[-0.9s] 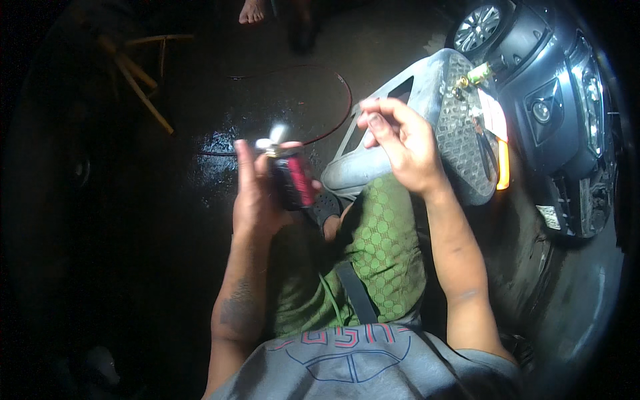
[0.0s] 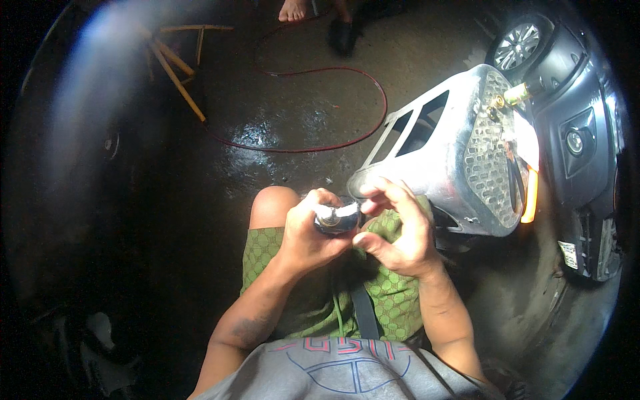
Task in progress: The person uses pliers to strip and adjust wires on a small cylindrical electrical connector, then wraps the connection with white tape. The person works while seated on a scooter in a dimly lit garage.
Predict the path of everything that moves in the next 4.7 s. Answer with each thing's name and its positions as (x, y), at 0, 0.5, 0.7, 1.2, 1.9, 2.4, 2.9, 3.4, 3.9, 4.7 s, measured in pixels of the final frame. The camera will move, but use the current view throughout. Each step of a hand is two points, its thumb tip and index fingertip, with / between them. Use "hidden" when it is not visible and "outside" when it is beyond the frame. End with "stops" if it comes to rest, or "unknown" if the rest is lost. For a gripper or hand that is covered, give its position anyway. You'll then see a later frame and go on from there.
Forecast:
black and red device with metal connector and white strip: (337, 218) (339, 221) (339, 220) (350, 216) (333, 203) (343, 203) (328, 193) (156, 243) (183, 250) (222, 170)
left hand: (356, 230)/(337, 209) (351, 232)/(341, 206) (350, 232)/(340, 207) (353, 232)/(344, 200) (355, 212)/(337, 181) (356, 217)/(339, 190) (346, 209)/(327, 182) (166, 244)/(159, 244) (169, 223)/(162, 222) (241, 169)/(227, 170)
right hand: (354, 242)/(371, 182) (359, 208)/(367, 181) (373, 193)/(376, 185) (331, 166)/(320, 144) (332, 180)/(300, 128) (318, 166)/(283, 122) (361, 74)/(347, 36) (309, 148)/(293, 128) (271, 371)/(223, 344) (341, 167)/(358, 127)

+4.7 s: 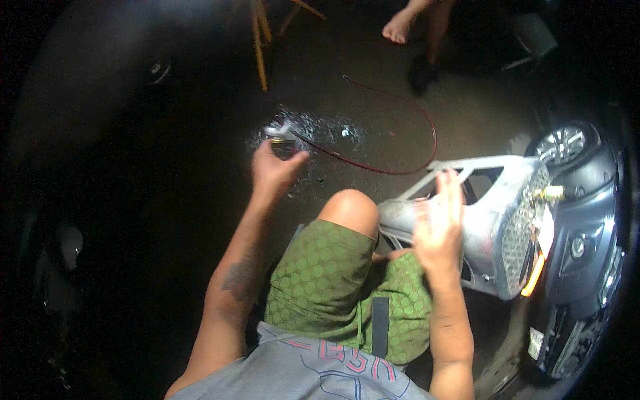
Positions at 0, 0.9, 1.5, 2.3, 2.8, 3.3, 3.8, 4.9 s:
black and red device with metal connector and white strip: (284, 146) (384, 254) (392, 257) (392, 261) (386, 247) (383, 248) (382, 241) (382, 241)
left hand: (304, 154)/(288, 148) (396, 275)/(406, 243) (398, 271)/(402, 241) (395, 284)/(405, 255) (395, 268)/(401, 238) (396, 264)/(402, 232) (394, 259)/(399, 227) (393, 257)/(400, 225)
right hand: (416, 196)/(440, 169) (401, 253)/(408, 227) (407, 238)/(403, 232) (407, 248)/(394, 242) (414, 226)/(412, 200) (432, 213)/(434, 191) (416, 231)/(419, 216) (430, 206)/(427, 199)

